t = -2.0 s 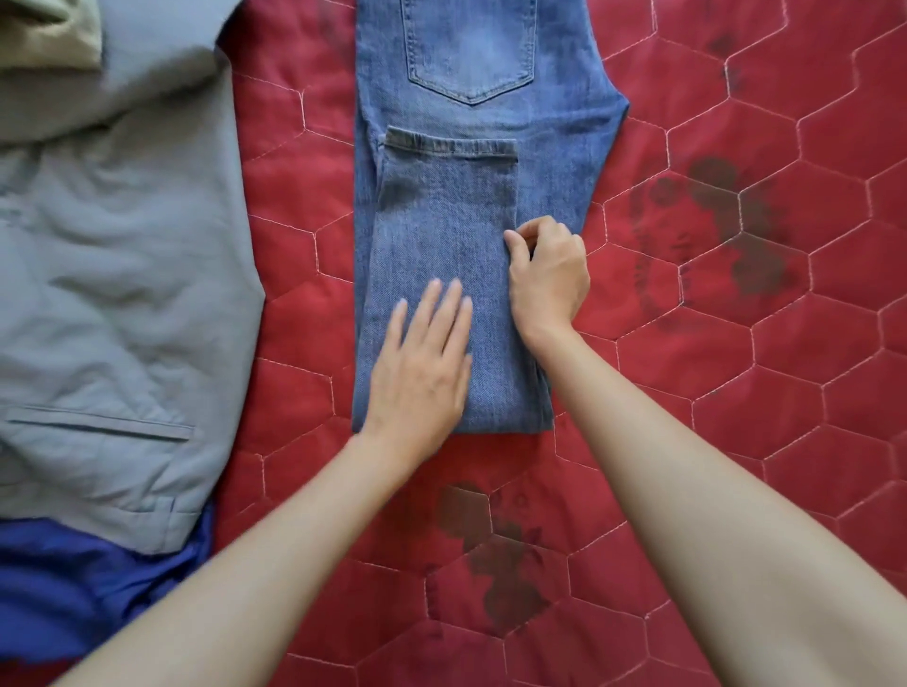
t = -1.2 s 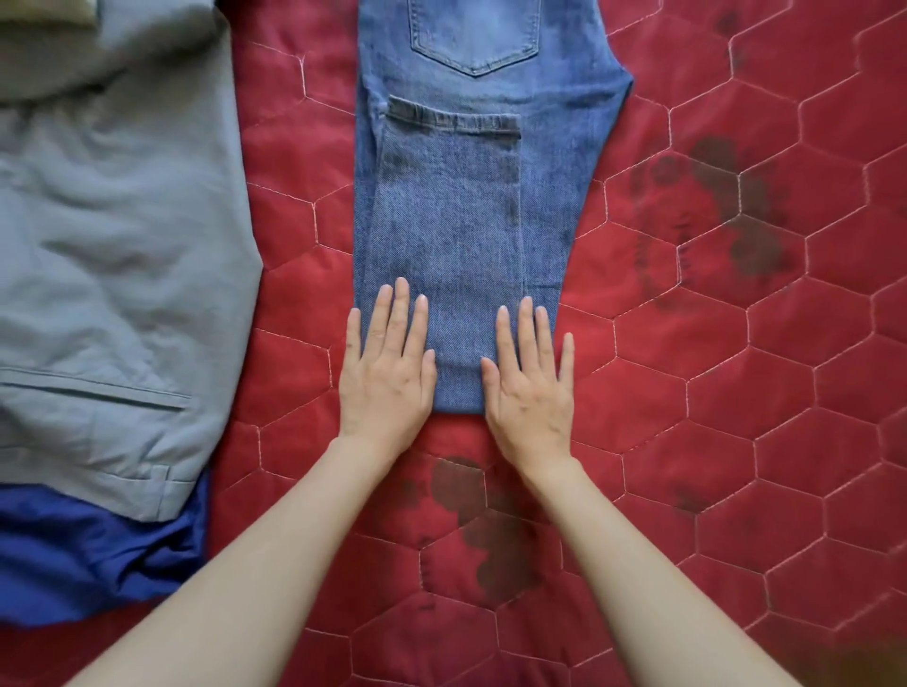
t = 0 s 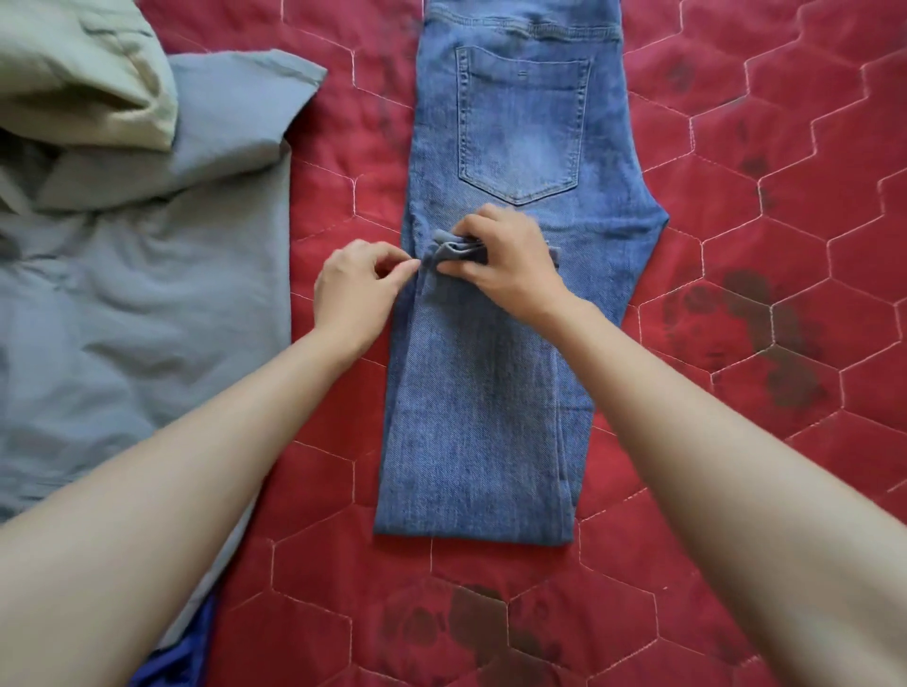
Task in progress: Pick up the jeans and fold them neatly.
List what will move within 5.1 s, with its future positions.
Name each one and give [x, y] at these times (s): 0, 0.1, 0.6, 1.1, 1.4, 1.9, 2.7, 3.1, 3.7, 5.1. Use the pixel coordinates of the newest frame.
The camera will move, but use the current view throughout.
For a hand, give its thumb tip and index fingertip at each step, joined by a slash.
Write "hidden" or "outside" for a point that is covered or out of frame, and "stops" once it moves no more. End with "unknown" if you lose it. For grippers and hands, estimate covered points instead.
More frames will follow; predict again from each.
blue denim jeans: [510, 269] [510, 266] [511, 269] [514, 259] [513, 264] [515, 314] outside [527, 547] [509, 385] [505, 355]
left hand: [417, 258]/[410, 260] [427, 252]/[416, 270] [369, 268]/[367, 251] [461, 393]/[448, 339] [461, 392]/[445, 336] [409, 521]/[444, 482] outside [413, 639]/[405, 581] [454, 251]/[428, 217] [452, 483]/[453, 424]
right hand: [437, 264]/[453, 240] [453, 263]/[473, 246] [431, 252]/[444, 227] [458, 288]/[459, 239] [519, 249]/[540, 201] [522, 529]/[509, 483] outside [629, 651]/[662, 634] [554, 240]/[564, 231] [546, 446]/[561, 397]

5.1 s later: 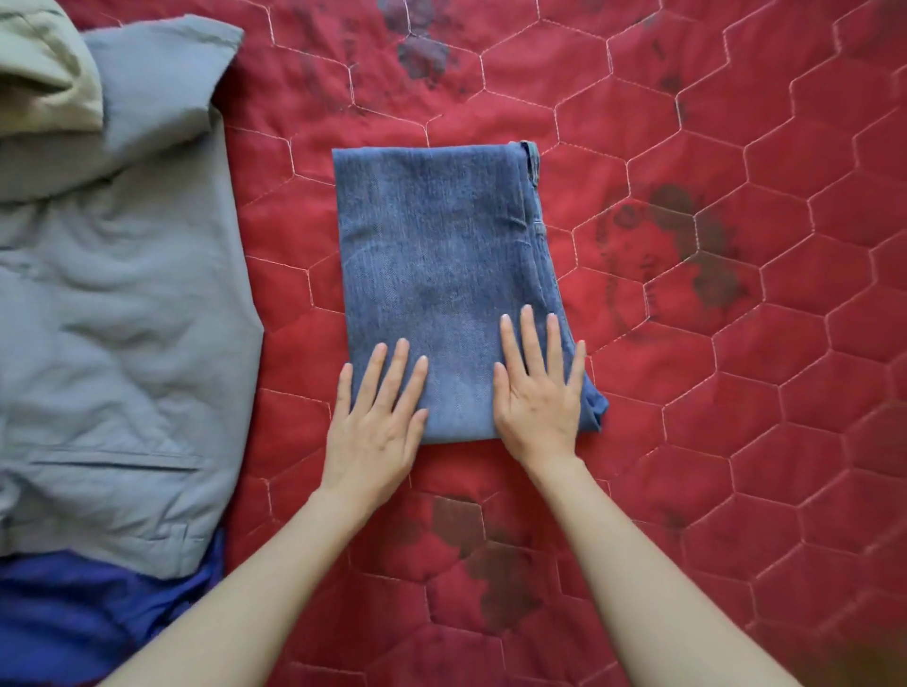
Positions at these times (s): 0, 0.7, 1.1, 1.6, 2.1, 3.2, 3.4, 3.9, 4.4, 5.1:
blue denim jeans: [453, 290] [453, 303] [484, 356] [495, 399] [490, 401] [484, 412] [487, 411] [488, 400] [488, 407] [691, 393]
left hand: [419, 409]/[415, 359] [444, 208]/[456, 148] [388, 342]/[360, 285] [437, 478]/[436, 429] [431, 480]/[421, 424] [380, 408]/[355, 356] [382, 411]/[354, 358] [398, 476]/[372, 421] [399, 434]/[355, 380] [644, 406]/[599, 350]
right hand: [500, 367]/[510, 323] [509, 371]/[517, 327] [512, 411]/[520, 368] [466, 475]/[465, 425] [580, 468]/[586, 421] [520, 352]/[525, 306] [597, 342]/[611, 295] [544, 450]/[555, 405] [583, 414]/[614, 366] [833, 373]/[871, 309]

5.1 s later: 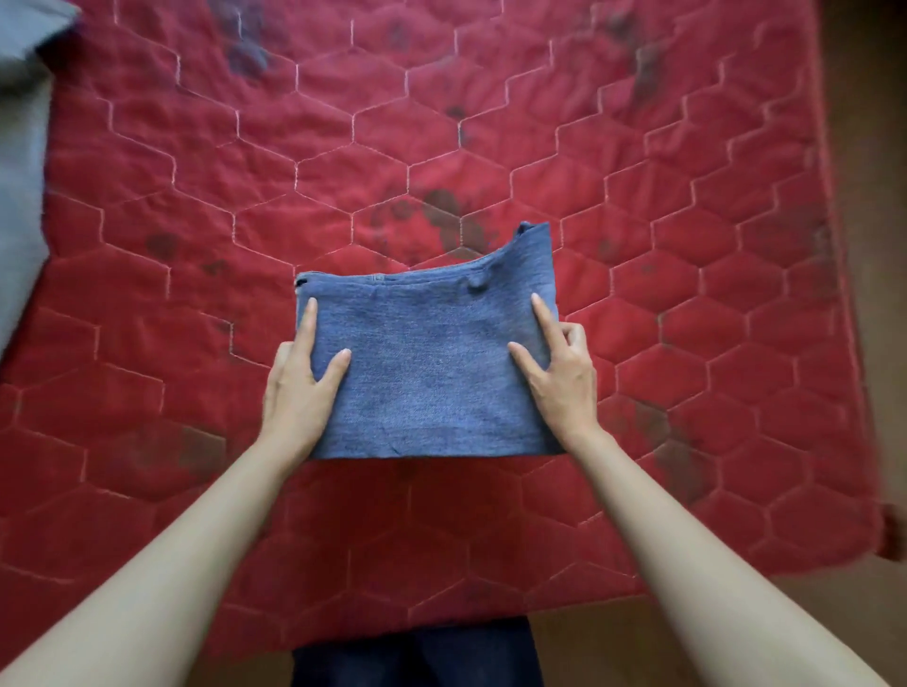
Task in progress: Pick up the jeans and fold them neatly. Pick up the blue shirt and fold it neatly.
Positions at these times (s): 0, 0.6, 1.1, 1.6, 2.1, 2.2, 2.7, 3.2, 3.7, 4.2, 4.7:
blue denim jeans: [432, 361] [706, 283] [700, 246] [682, 246] stops
left hand: [346, 348]/[307, 294] [632, 262]/[608, 205] [634, 249]/[611, 208] [662, 261]/[648, 224] [595, 285]/[584, 258] [579, 312]/[564, 287] [438, 474]/[421, 443] [147, 586]/[112, 553] outside outside outside
right hand: [513, 343]/[539, 292] [790, 278]/[836, 232] [774, 241]/[800, 206] [694, 251]/[702, 218] [741, 265]/[739, 244] [709, 288]/[705, 269] [538, 433]/[532, 408] [300, 490]/[285, 455] [150, 393]/[131, 359] outside outside

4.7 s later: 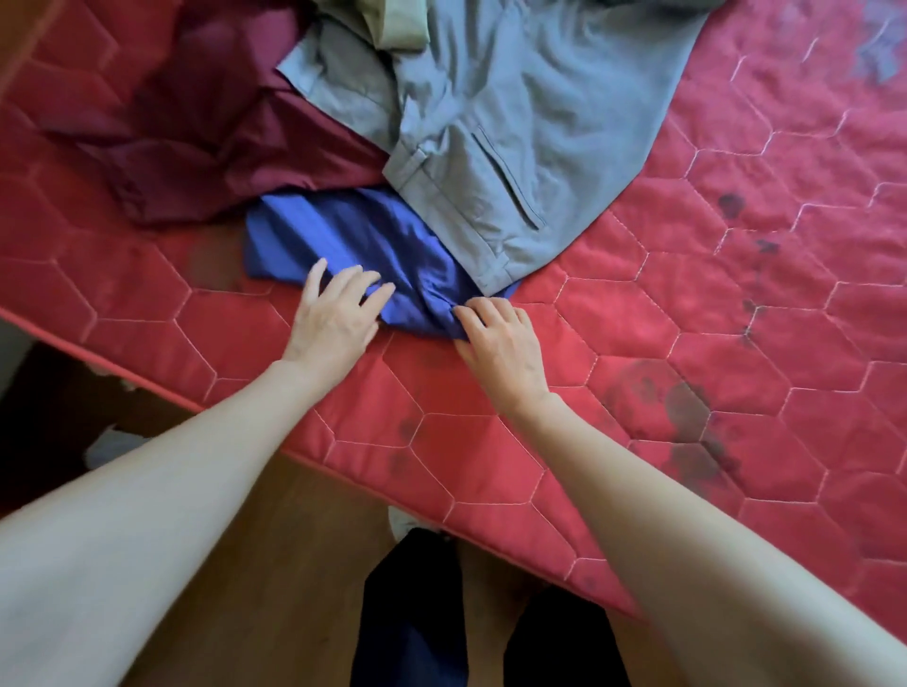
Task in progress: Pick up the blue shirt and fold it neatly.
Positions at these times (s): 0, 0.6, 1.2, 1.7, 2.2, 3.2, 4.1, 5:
blue short-sleeved shirt: [376, 255] [494, 133] hidden outside [851, 387] [883, 399] [780, 393] outside
left hand: [366, 318]/[379, 283] [386, 72]/[409, 38] unknown
right hand: [467, 339]/[465, 318] [666, 75]/[682, 97] unknown

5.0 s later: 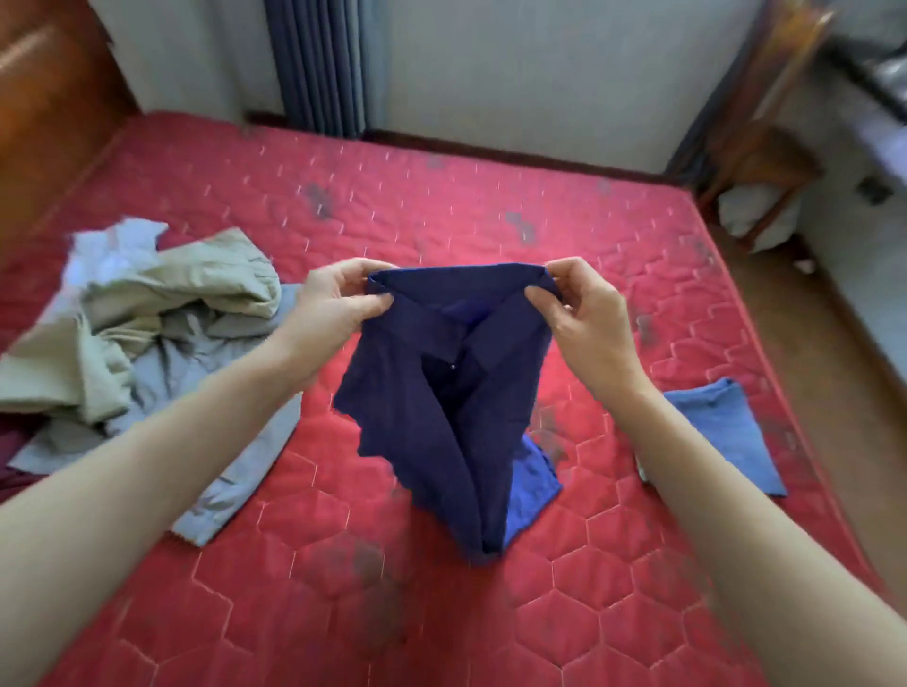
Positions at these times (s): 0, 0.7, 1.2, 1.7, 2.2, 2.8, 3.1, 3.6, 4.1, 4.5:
blue short-sleeved shirt: [453, 397] [716, 271] hidden hidden hidden hidden [550, 66] [610, 21] [681, 5] [687, 66]
left hand: [386, 304]/[405, 279] outside unknown
right hand: [530, 294]/[532, 283] outside unknown

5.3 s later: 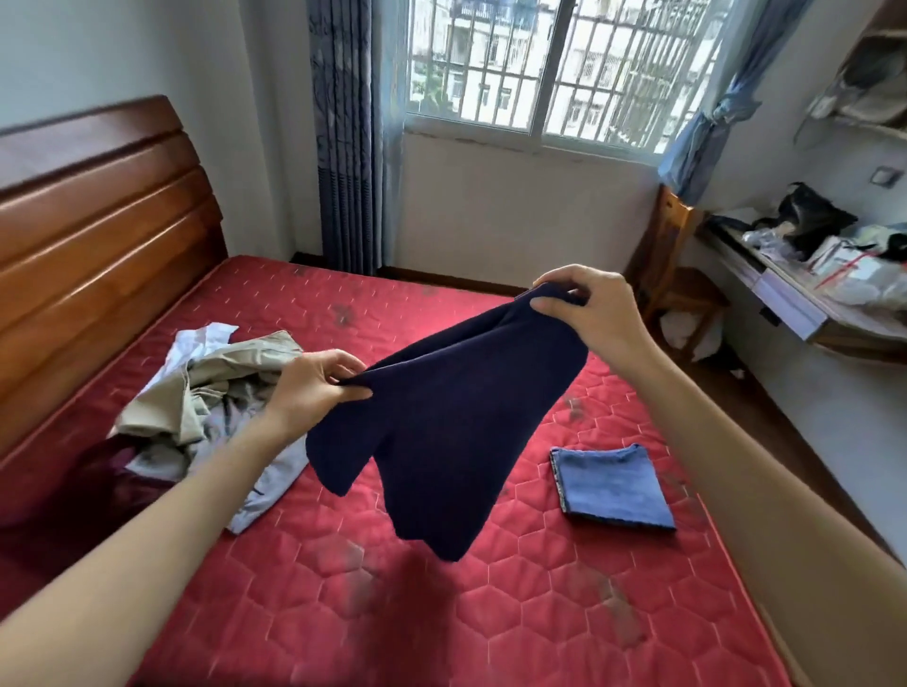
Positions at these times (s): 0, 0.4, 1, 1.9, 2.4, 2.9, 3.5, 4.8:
blue short-sleeved shirt: [453, 418] [470, 516] [430, 548] [425, 484] [427, 503] [429, 515] [426, 528] [424, 514]
left hand: [368, 400]/[366, 374] [393, 479]/[391, 465] [376, 520]/[375, 514] [404, 495]/[399, 471] [391, 621]/[385, 591] [387, 601]/[370, 593] [362, 641]/[352, 631] [402, 544]/[400, 525]
right hand: [533, 303]/[534, 290] [576, 331]/[575, 316] [457, 460]/[454, 455] [439, 464]/[445, 447] [464, 612]/[473, 585] [472, 619]/[489, 603] [483, 658]/[498, 653] [453, 549]/[455, 530]

